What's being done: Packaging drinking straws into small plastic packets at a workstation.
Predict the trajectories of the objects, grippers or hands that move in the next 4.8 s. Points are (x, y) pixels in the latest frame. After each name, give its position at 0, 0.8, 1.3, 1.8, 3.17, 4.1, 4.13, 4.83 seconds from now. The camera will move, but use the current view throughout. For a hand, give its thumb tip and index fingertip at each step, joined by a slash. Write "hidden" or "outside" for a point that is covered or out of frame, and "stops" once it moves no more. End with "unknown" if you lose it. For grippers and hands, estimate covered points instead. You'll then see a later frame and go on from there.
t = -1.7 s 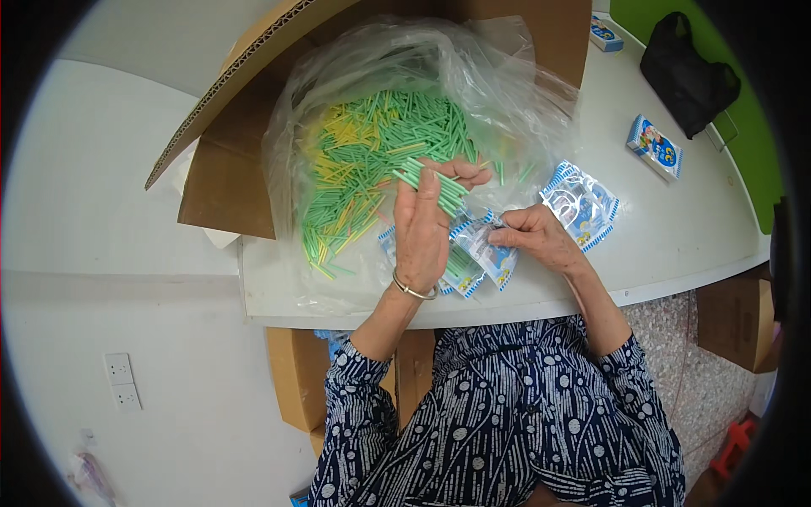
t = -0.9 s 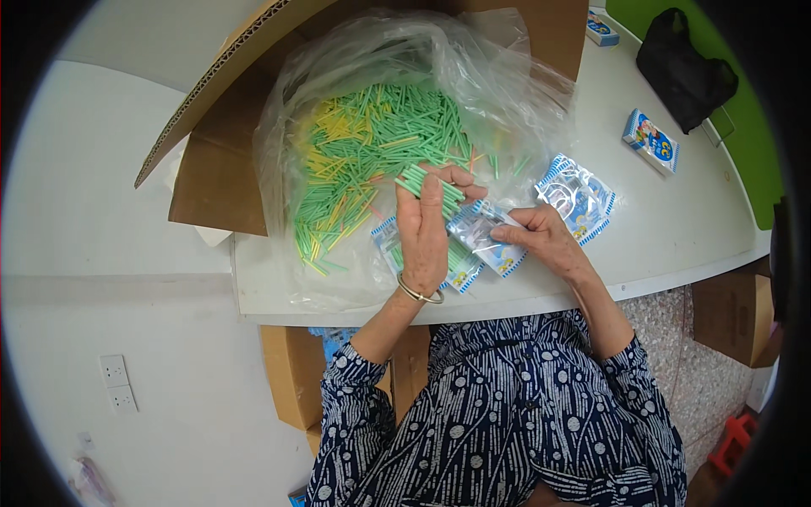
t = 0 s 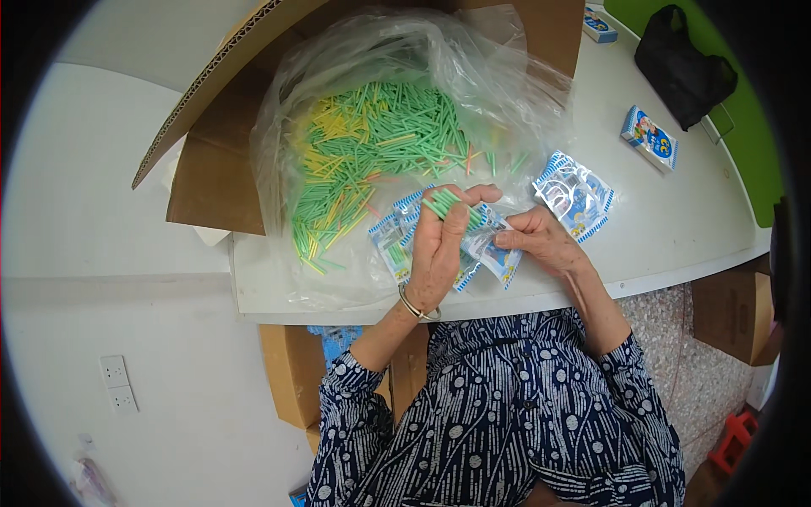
blue-striped plastic packet: (492, 250) (466, 243) (467, 250) (476, 259) stops
blue-striped plastic packet: (575, 195) (575, 195) (575, 195) (560, 206) (384, 305) (424, 260) (426, 261) (463, 246)
bunch of green straws: (456, 210) (471, 258) (471, 266) (462, 262) hidden hidden hidden hidden
left hand: (463, 205)/(472, 196) (463, 239)/(457, 206) (462, 248)/(458, 217) (445, 245)/(435, 211) (345, 292)/(349, 285) (269, 234)/(268, 221) (270, 235)/(269, 223) (305, 189)/(331, 194)
right hand: (496, 240)/(486, 241) (478, 257)/(463, 250) (479, 264)/(474, 250) (569, 202)/(579, 184) (374, 304)/(394, 310) (425, 261)/(445, 274) (428, 262)/(446, 275) (477, 248)/(480, 262)

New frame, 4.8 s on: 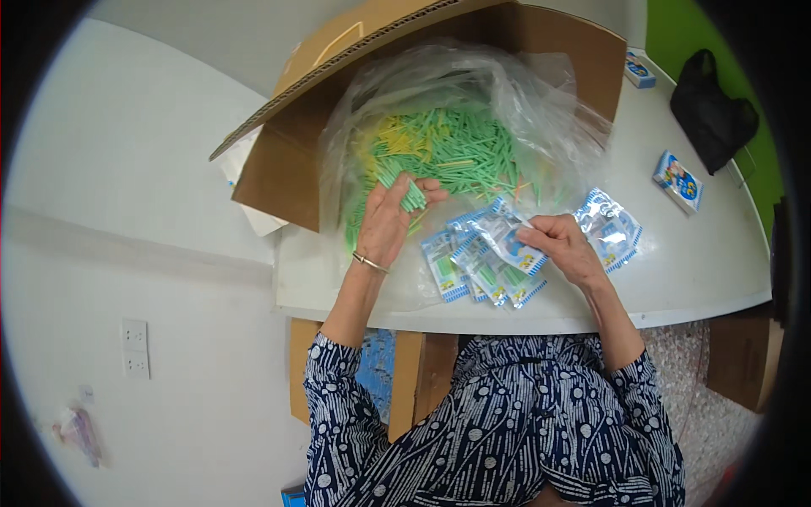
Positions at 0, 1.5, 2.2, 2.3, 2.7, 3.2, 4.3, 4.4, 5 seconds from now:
blue-striped plastic packet: (509, 237) (525, 226) (527, 217) (528, 221) (545, 214) (514, 240) (489, 259) stops
blue-striped plastic packet: (608, 228) (608, 228) (608, 228) (608, 228) (608, 228) (608, 228) (592, 220) (591, 220) (598, 222)
bunch of green straws: (404, 188) (488, 184) (520, 233) (521, 235) (537, 228) (513, 256) (507, 262) stops
left hand: (405, 175)/(422, 183) (509, 181)/(525, 181) (526, 186)/(536, 177) (533, 188)/(542, 176) (530, 195)/(521, 159) (513, 239)/(512, 210) (375, 225)/(365, 213) (374, 224)/(366, 213) (356, 217)/(351, 209)
right hand: (521, 235)/(521, 248) (533, 221)/(526, 227) (538, 220)/(526, 221) (538, 225)/(528, 226) (556, 217)/(546, 216) (519, 253)/(515, 249) (577, 218)/(583, 202) (576, 217)/(583, 203) (586, 211)/(595, 197)

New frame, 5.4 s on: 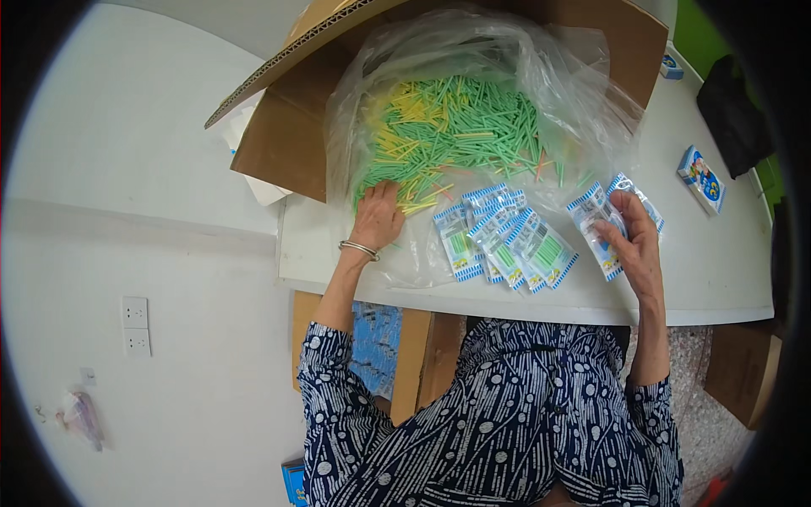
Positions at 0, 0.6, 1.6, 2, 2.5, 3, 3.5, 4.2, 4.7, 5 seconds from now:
blue-striped plastic packet: (601, 231) (587, 256) (564, 257) (561, 255) (561, 239) (574, 241) (580, 253) (577, 254) stops
bunch of green, yellow and orange straws: hidden hidden (377, 199) (378, 195) (491, 180) (540, 189) (553, 209) (543, 213) (552, 225) (556, 224)
left hand: (399, 209)/(395, 185) (404, 192)/(395, 181) (382, 198)/(384, 190) (382, 192)/(384, 181) (487, 152)/(505, 154) (548, 160)/(563, 164) (573, 190)/(580, 186) (562, 191)/(572, 194) (578, 216)/(585, 210) (564, 196)/(586, 200)
right hand: (600, 224)/(608, 200) (590, 242)/(595, 231) (565, 239)/(568, 245) (566, 235)/(565, 244) (578, 219)/(574, 230) (589, 218)/(586, 229) (592, 226)/(588, 230) (598, 232)/(591, 237) (596, 242)/(585, 230) (597, 238)/(587, 229)

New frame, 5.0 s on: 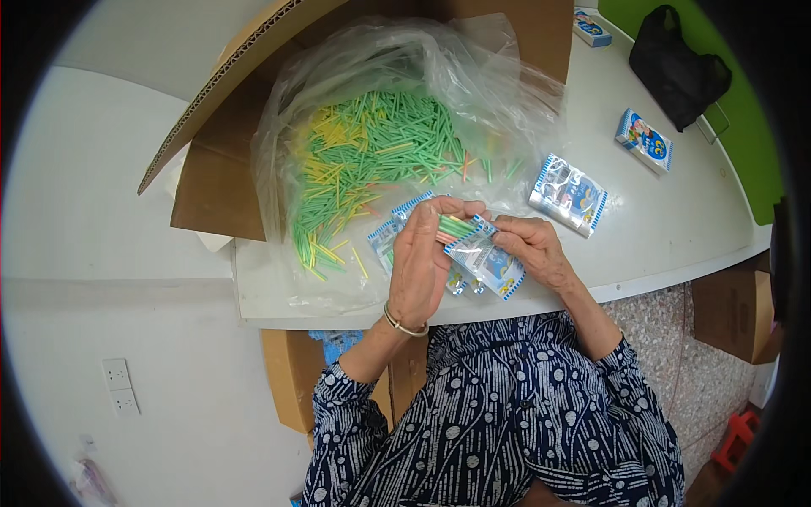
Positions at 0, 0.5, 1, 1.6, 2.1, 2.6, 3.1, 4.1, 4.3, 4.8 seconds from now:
blue-striped plastic packet: (487, 259) (480, 255) (488, 239) (491, 243) (483, 257) stops
blue-striped plastic packet: (568, 195) (568, 195) (568, 195) (568, 195) (550, 194) (552, 195) (557, 191) (524, 200) (504, 208) (469, 212)
bunch of green, yellow and orange straws: (456, 231) (484, 264) (493, 247) (495, 250) (481, 262) stops
bunch of yellow and green straws: hidden hidden hidden hidden hidden hidden hidden (272, 247) (273, 241) (281, 217)
left hand: (431, 207)/(463, 204) (463, 196)/(487, 192) (501, 224)/(498, 198) (501, 231)/(496, 201) (417, 261)/(409, 228) (293, 262)/(271, 263) (280, 262)/(268, 259) (279, 238)/(276, 233) (280, 237)/(276, 228) (282, 207)/(286, 201)
right hand: (494, 239)/(484, 231) (503, 243)/(489, 233) (521, 220)/(506, 209) (503, 254)/(495, 247) (521, 211)/(533, 189) (530, 206)/(545, 185) (551, 198)/(560, 179) (462, 217)/(476, 203) (433, 235)/(455, 221) (434, 230)/(448, 227)

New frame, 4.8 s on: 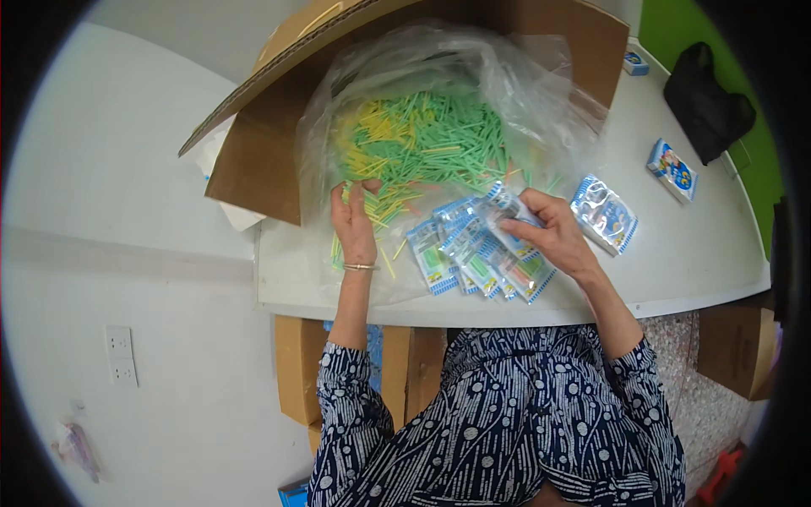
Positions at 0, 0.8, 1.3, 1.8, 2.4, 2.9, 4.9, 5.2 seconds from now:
blue-striped plastic packet: (513, 221) (562, 180) (530, 212) (513, 219) (506, 194) (523, 199) (554, 260) (538, 299)
bunch of yellow and green straws: (354, 194) (490, 162) (441, 177) (445, 152) (465, 157) (488, 177) (539, 265) (531, 297)
left hand: (358, 184)/(360, 180) (506, 169)/(506, 162) (451, 154)/(458, 154) (427, 129)/(443, 127) (458, 139)/(470, 140) (489, 171)/(498, 167) (538, 247)/(535, 221) (528, 287)/(521, 266)
right hand: (505, 226)/(516, 225) (537, 189)/(531, 182) (524, 199)/(532, 215) (510, 214)/(516, 226) (513, 202)/(513, 211) (520, 204)/(524, 218) (553, 261)/(540, 245) (533, 296)/(541, 251)

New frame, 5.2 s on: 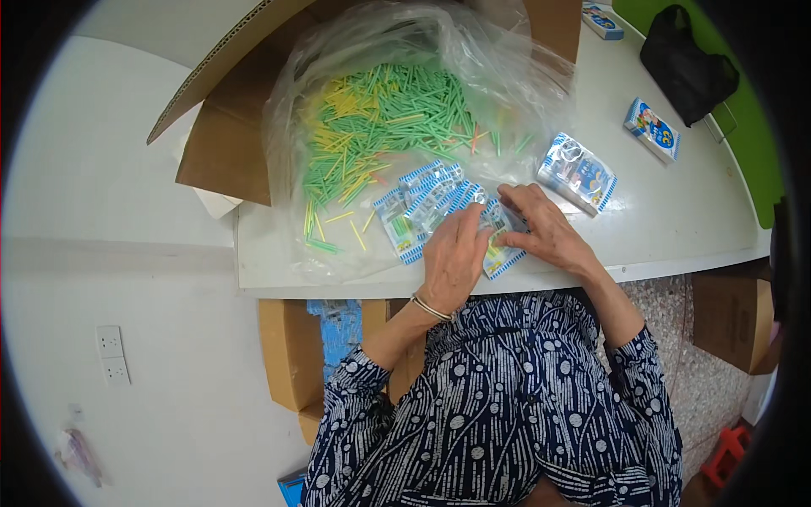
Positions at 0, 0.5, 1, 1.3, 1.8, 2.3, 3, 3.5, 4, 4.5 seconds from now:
blue-striped plastic packet: (497, 237) (459, 231) (433, 216) (410, 225) hidden hidden hidden hidden hidden hidden
bunch of yellow and green straws: (497, 246) (460, 240) (434, 226) (409, 241) hidden hidden hidden hidden hidden hidden
stack of filled blue-striped packets: (426, 210) (413, 224) (419, 212) (403, 215) (401, 252) (384, 238) (360, 246) (341, 256) (306, 294) (242, 330)
left hand: (491, 234)/(479, 208) (391, 225)/(357, 206) (395, 198)/(391, 187) (392, 218)/(364, 189) (394, 294)/(366, 235) (380, 282)/(324, 228) (370, 288)/(314, 223) (339, 291)/(296, 222) (303, 314)/(283, 288) (240, 329)/(222, 318)
right hand: (500, 245)/(504, 192) (466, 238)/(477, 192) (440, 218)/(452, 187) (413, 225)/(427, 182) (400, 302)/(404, 224) (370, 292)/(395, 190) (354, 293)/(368, 206) (337, 300)/(348, 223) (317, 311)/(322, 250) (363, 284)/(360, 226)

